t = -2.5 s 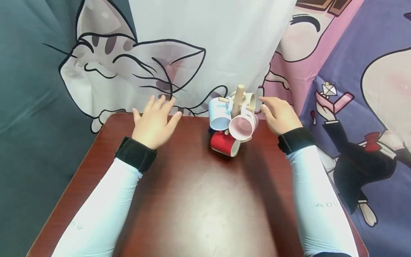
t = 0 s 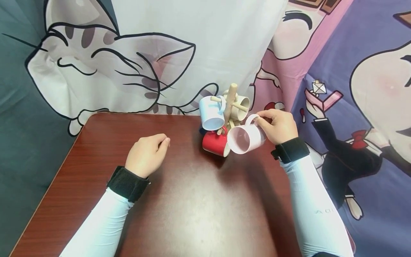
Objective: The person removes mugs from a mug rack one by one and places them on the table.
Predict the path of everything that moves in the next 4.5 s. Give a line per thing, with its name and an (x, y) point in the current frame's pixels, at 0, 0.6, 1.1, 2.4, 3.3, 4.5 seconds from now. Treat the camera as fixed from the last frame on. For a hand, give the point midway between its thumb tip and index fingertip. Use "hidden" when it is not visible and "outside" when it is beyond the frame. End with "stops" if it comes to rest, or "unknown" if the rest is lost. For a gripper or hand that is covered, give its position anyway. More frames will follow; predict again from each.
pink mug: (245, 138) (225, 155) (207, 156) (192, 153) (190, 136) (137, 127)
left hand: (162, 144) (179, 147) (187, 154) (181, 146) (184, 154) (130, 138)
right hand: (251, 117) (230, 135) (210, 146) (186, 165) (189, 160) (215, 152)

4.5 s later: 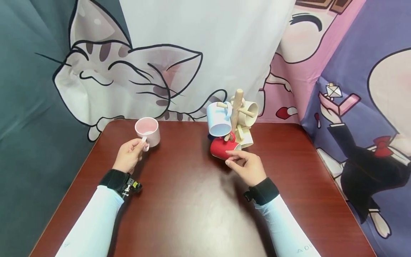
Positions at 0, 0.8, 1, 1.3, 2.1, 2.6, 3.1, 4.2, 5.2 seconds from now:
pink mug: (148, 132) (135, 134) (135, 135) (135, 136) stops
light blue mug: (219, 119) (219, 119) (219, 119) (219, 119) (219, 119) (219, 119) (219, 119) (217, 119) (208, 119)
left hand: (141, 143) (128, 144) (128, 146) (128, 147) (125, 145) (132, 141) (146, 149) (147, 152) (158, 147)
right hand: (222, 157) (225, 157) (225, 157) (224, 156) (225, 154) (230, 132) (222, 119) (220, 116) (212, 118)

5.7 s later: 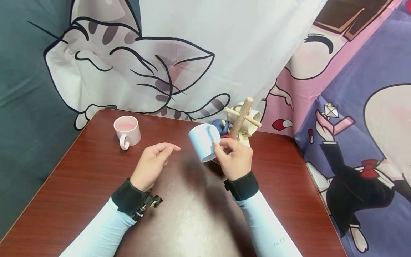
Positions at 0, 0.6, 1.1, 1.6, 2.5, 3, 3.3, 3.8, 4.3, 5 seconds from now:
light blue mug: (205, 142) (195, 155) (194, 155) (192, 155) (199, 168) (204, 163) (204, 163) (201, 161) (180, 143) (163, 132)
left hand: (172, 149) (186, 155) (192, 156) (187, 163) (184, 180) (186, 176) (189, 176) (188, 177) (171, 158) (157, 142)
right hand: (211, 143) (196, 161) (188, 169) (213, 154) (206, 169) (207, 167) (206, 169) (205, 167) (216, 158) (217, 161)

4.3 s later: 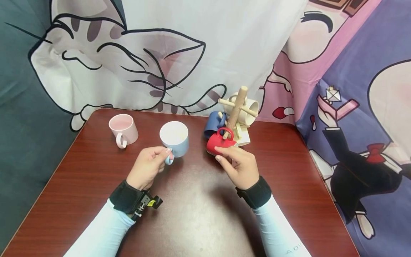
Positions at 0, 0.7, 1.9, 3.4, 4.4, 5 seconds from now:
light blue mug: (175, 139) (158, 129) (153, 127) stops
left hand: (166, 155) (152, 140) (147, 135) (149, 133) (222, 137) (218, 136)
right hand: (211, 153) (213, 156) (214, 158) (245, 135) (253, 113) (248, 115)

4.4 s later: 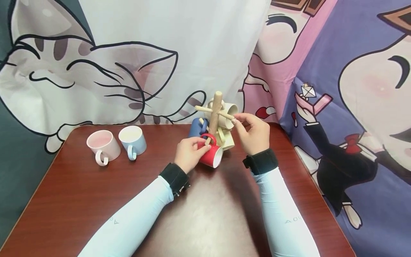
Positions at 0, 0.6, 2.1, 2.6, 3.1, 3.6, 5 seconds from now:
beige mug: (226, 115) (226, 116) (221, 124) (222, 124) (224, 121) (233, 118) (202, 168)
wooden mug rack: (214, 121) (212, 121) (203, 124) stops
left hand: (204, 143) (200, 142) (167, 153) (165, 157) (162, 160) (161, 160) (172, 160)
right hand: (230, 117) (225, 119) (224, 139) (222, 137) (227, 134) (235, 132) (214, 170)

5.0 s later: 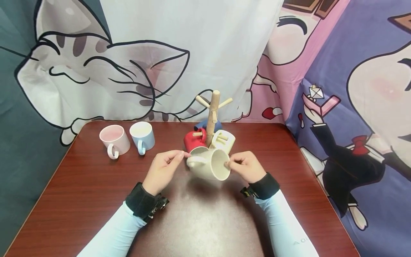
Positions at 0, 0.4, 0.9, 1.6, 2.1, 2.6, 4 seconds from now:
beige mug: (211, 164) (205, 170) (205, 167) (202, 162) (202, 161) (201, 163) (180, 150)
left hand: (182, 155) (185, 171) (183, 167) (177, 164) (178, 166) (181, 173) (163, 163)
right hand: (221, 166) (215, 171) (215, 162) (206, 162) (201, 163) (201, 165) (214, 152)

